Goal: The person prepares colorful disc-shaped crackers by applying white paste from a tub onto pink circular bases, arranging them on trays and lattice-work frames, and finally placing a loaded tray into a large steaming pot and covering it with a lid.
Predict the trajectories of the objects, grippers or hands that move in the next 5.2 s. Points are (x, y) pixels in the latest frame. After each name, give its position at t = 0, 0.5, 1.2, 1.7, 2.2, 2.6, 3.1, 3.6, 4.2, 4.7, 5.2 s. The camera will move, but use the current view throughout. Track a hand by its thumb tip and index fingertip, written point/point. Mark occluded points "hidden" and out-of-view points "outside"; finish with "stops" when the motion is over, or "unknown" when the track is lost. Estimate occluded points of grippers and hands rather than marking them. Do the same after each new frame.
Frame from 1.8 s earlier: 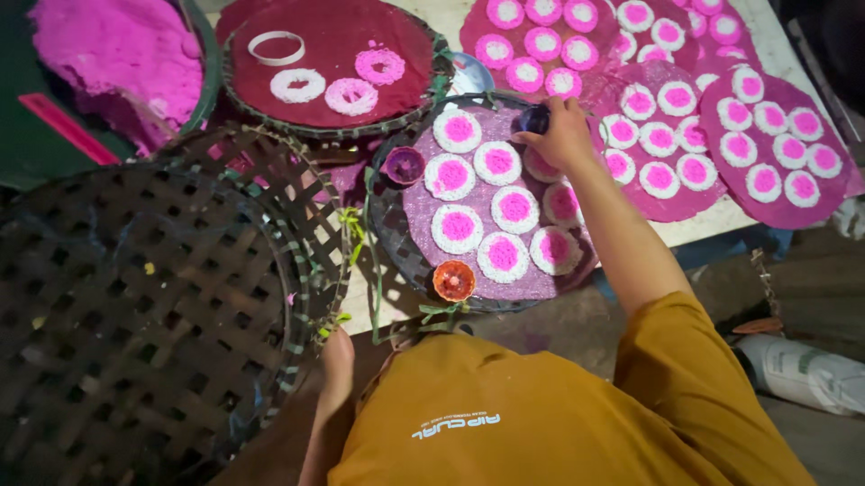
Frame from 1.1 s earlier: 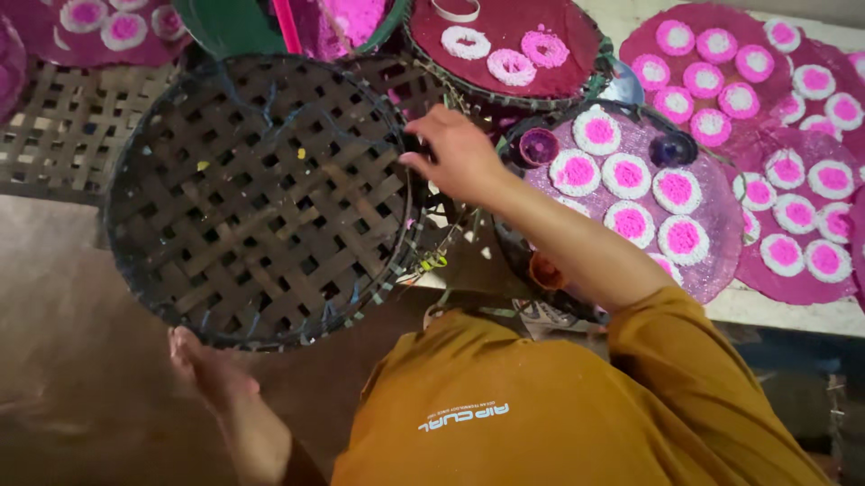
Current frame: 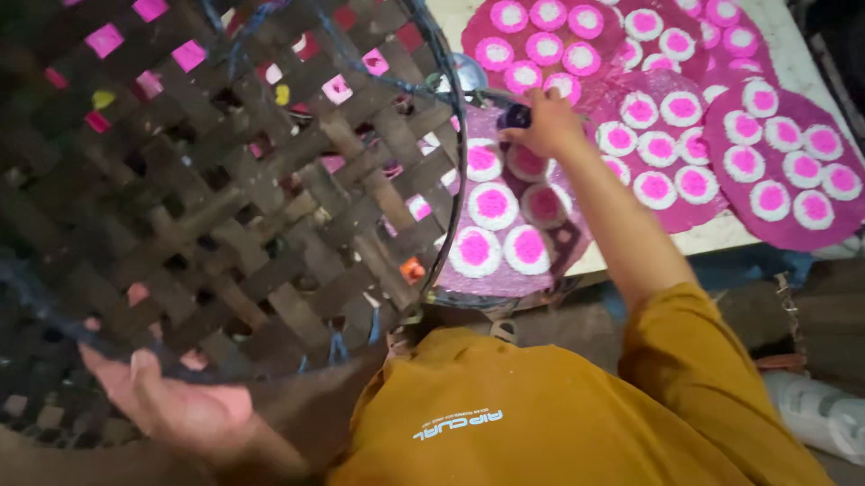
round bamboo lattice tray with blue rim: (230, 173) (255, 166) (544, 194) (478, 246) (454, 247) (441, 233) (479, 244) stops
pink mesh sheet with nine crackers: (787, 162) (787, 162) (787, 162) (787, 162) (787, 162) (787, 162) (787, 162) (787, 162) outside outside outside
left hand: (142, 356)/(85, 321) (211, 330)/(162, 301) (430, 271)/(396, 239) (380, 313)/(349, 288) (359, 315)/(326, 290) (343, 304)/(311, 280) (351, 294)/(319, 278) (728, 186)/(728, 167) (686, 143)/(670, 140) (777, 110)/(763, 106) (675, 123)/(665, 118)
right hand: (503, 140)/(530, 96) (500, 147)/(511, 105) (687, 191)/(682, 169) (601, 235)/(605, 215) (578, 239)/(579, 213) (563, 226)/(567, 196) (655, 227)/(666, 201) (841, 233)/(854, 230) (826, 211)/(833, 211) outside outside

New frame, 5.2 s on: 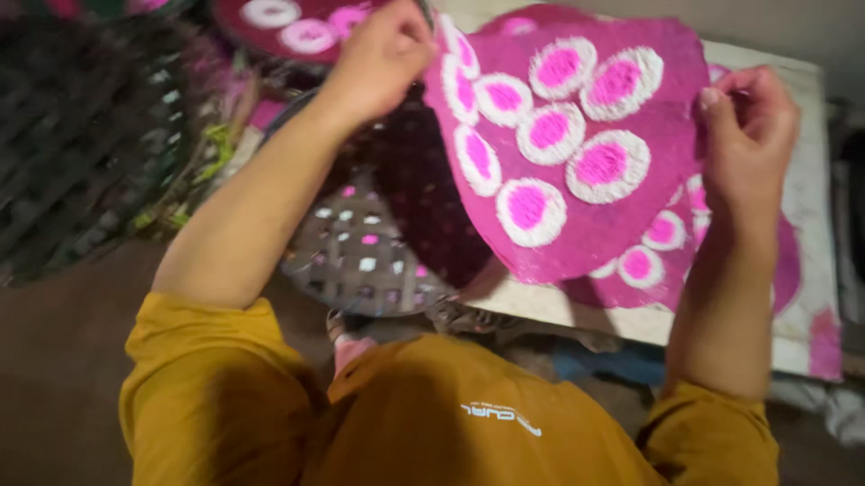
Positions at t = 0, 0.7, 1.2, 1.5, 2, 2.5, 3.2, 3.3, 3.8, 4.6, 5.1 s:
round bamboo lattice tray with blue rim: (372, 216) (372, 216) (343, 183) (297, 147) (110, 96) (147, 109) (300, 140) (310, 147) (309, 158) (134, 148) (134, 148)
pink mesh sheet with nine crackers: (561, 138) (272, 178) (260, 173) (110, 123) (22, 83) (59, 95) (194, 128) (222, 135) (265, 149) (143, 145) (143, 145)
small navy plastic cup: hidden hidden hidden hidden (395, 122) (422, 175) hidden hidden hidden hidden hidden
left hand: (431, 55)/(423, 48) (216, 218)/(196, 209) (237, 247)/(224, 235) (145, 234)/(140, 213) (10, 200)/outside (71, 208)/(67, 176) (271, 220)/(249, 201) (282, 227)/(258, 209) (303, 238)/(277, 221) (262, 197)/(233, 194) (276, 242)/(195, 194)
right hand: (709, 98)/(714, 104) (459, 167)/(460, 169) (453, 169)/(457, 170) (453, 101)/(457, 105) (389, 133)/(407, 98) (414, 189)/(422, 146) (509, 184)/(521, 153) (514, 189)/(525, 158) (513, 195)/(520, 167) (524, 182)/(533, 160) (252, 251)/(230, 182)

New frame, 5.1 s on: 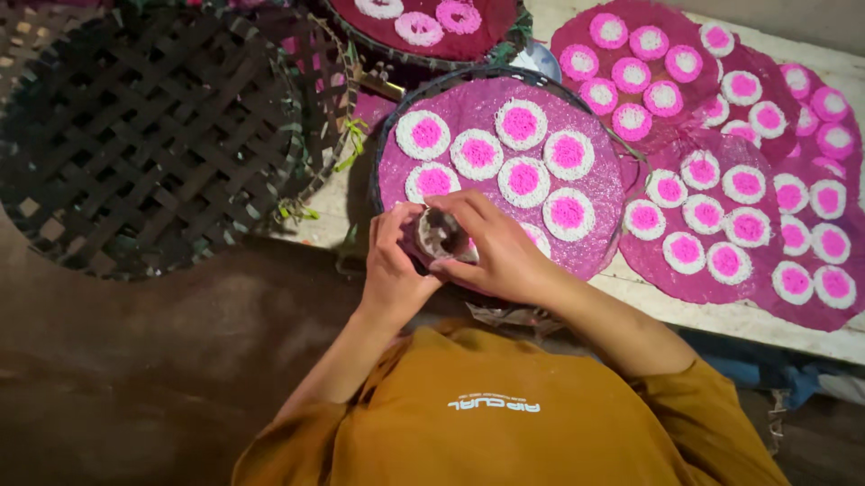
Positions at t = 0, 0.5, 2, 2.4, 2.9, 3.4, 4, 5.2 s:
dark round bamboo lattice tray: (151, 140) (151, 140) (287, 176) (159, 166) (489, 177) (511, 190) (513, 186) (549, 199)
small indigo plastic cup: (422, 240) (441, 252) (527, 270) (527, 270) hidden hidden hidden hidden
small brown plastic cup: (432, 235) (495, 96) (493, 115) (493, 115) (493, 115) (493, 115) (493, 115) hidden
small translucent brownish cup: (441, 231) (499, 91) (624, 215) (624, 215) (624, 215) (624, 215) (624, 215) hidden
left hand: (452, 259)/(401, 207) (455, 275)/(408, 216) (206, 262)/(199, 257) (82, 295)/(58, 252) (343, 88)/(349, 64) (402, 110)/(398, 94) (399, 106)/(399, 89) (417, 232)/(402, 203)
right hand: (443, 270)/(436, 198) (482, 122)/(501, 70) (449, 170)/(448, 134) (335, 92)/(353, 87) (593, 286)/(605, 283) (579, 286)/(590, 289) (584, 286)/(588, 282) (666, 192)/(677, 152)

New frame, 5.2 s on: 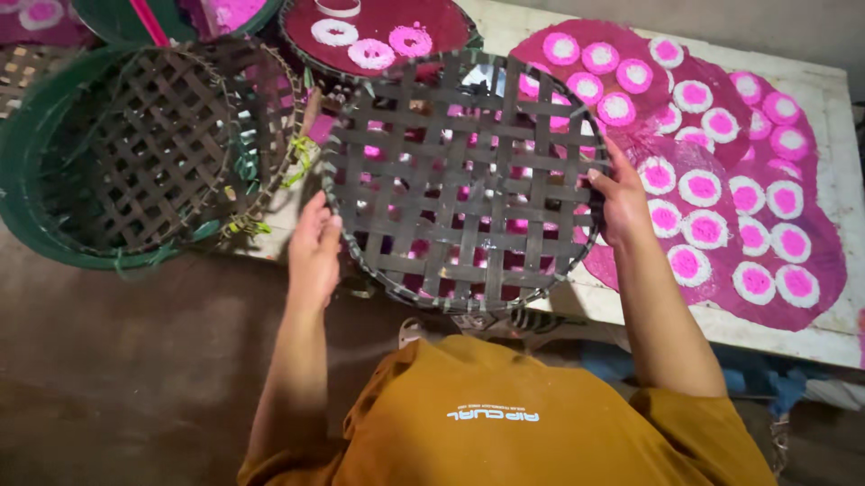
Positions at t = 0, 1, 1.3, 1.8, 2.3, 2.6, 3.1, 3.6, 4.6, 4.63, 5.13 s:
dark round bamboo lattice tray: (464, 180) (345, 148) (452, 167) stops
pink mesh sheet with eight crackers: (665, 220) (665, 220) (665, 220) (557, 177) (617, 194) (635, 191) (824, 210) (688, 145) (468, 157) stops
left hand: (333, 217)/(321, 190) (223, 177)/(210, 148) (234, 188)/(217, 147) (523, 266)/(535, 250) (548, 239)/(537, 240) (566, 225)/(549, 215) (729, 224)/(736, 189) (546, 168)/(549, 107) (45, 263)/(18, 250) (30, 259)/(5, 246) (75, 198)/(35, 153)
right hand: (589, 173)/(597, 134) (485, 156)/(492, 127) (545, 162)/(558, 140) (633, 132)/(634, 124) (669, 133)/(676, 131) (688, 123)/(696, 120) outside (861, 33)/(864, 34) (675, 197)/(694, 184) (671, 198)/(690, 185) unknown

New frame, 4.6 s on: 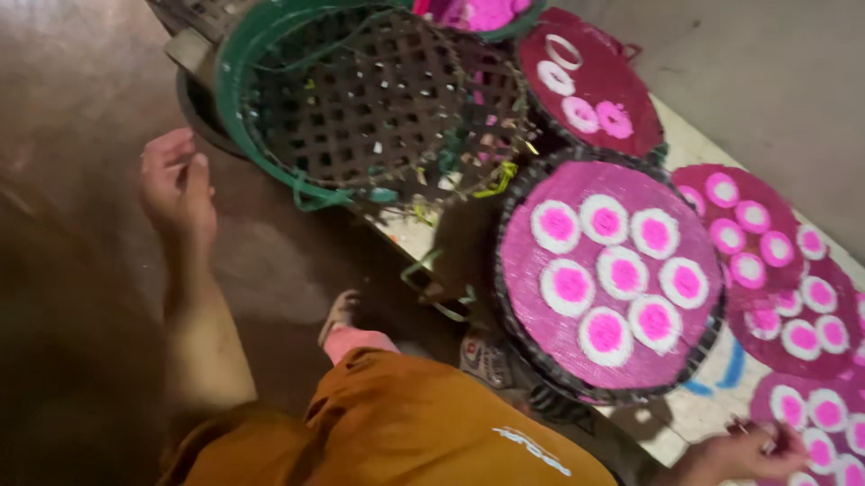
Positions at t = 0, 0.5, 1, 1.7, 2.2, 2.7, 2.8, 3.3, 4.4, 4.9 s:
bamboo lattice tray with green string: (351, 100) (351, 100) (351, 100) (351, 100) (351, 100) (351, 100) (351, 100) (351, 100) (244, 11) outside
small dark purple plastic cup: hidden hidden hidden (328, 123) (426, 135) (406, 223) (392, 224) stops
small blue plastic cup: hidden hidden hidden (281, 79) (408, 113) (422, 160) (424, 167) (596, 154) stops
small pink plastic cup: hidden (273, 75) (251, 51) (341, 120) (447, 140) (405, 215) (450, 188) (557, 136) hidden (654, 315)
stack of blue-purple plastic cups: hidden hidden hidden (289, 101) (294, 139) (321, 183) hidden hidden hidden hidden
left hand: (203, 158)/(191, 136) (237, 93)/(231, 37) (263, 63)/(250, 36) (290, 155)/(326, 71) (289, 174)/(317, 117) (339, 190)/(329, 170) (342, 184)/(324, 153) (292, 208)/(291, 201) outside outside

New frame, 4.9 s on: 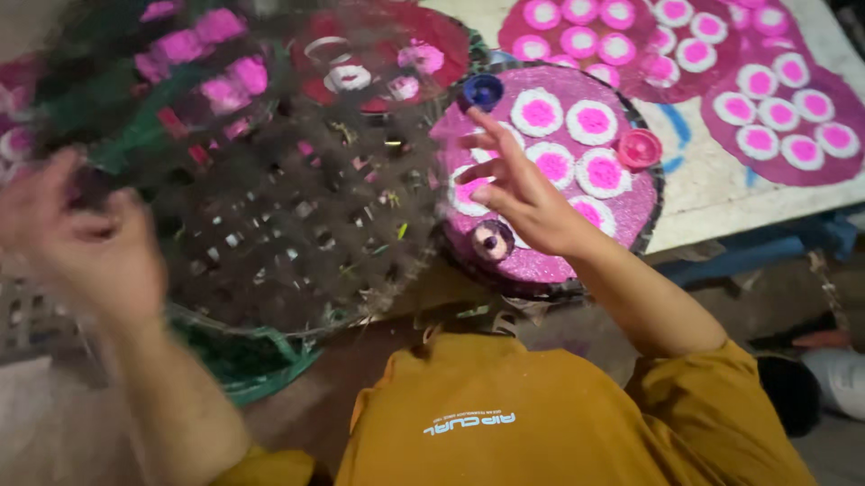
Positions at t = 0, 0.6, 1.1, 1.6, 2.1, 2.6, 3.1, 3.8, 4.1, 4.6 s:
bamboo lattice tray with green string: (243, 162) (549, 191) (508, 202) stops
pink mesh sheet with seven crackers: (778, 115) (778, 115) (778, 115) (778, 115) (776, 95) outside (627, 88) (495, 174) (462, 154) (462, 154)
stack of blue-purple plastic cups: hidden hidden hidden hidden hidden hidden hidden hidden (381, 303) (461, 247)
left hand: (134, 207)/(87, 168) (479, 168)/(483, 141) (528, 143)/(528, 122) (633, 143)/(621, 136) (647, 138)/(630, 136) (738, 63)/(729, 61) (454, 147)/(450, 149) (372, 276)/(359, 261) (403, 303)/(365, 296) (462, 270)/(424, 225)
right hand: (474, 195)/(477, 120) (650, 201)/(662, 182) (711, 152)/(717, 140) (783, 114)/(786, 116) (788, 111)/(790, 115) outside (646, 25)/(648, 22) (588, 98)/(589, 86) (506, 172)/(491, 154) (481, 221)/(468, 212)

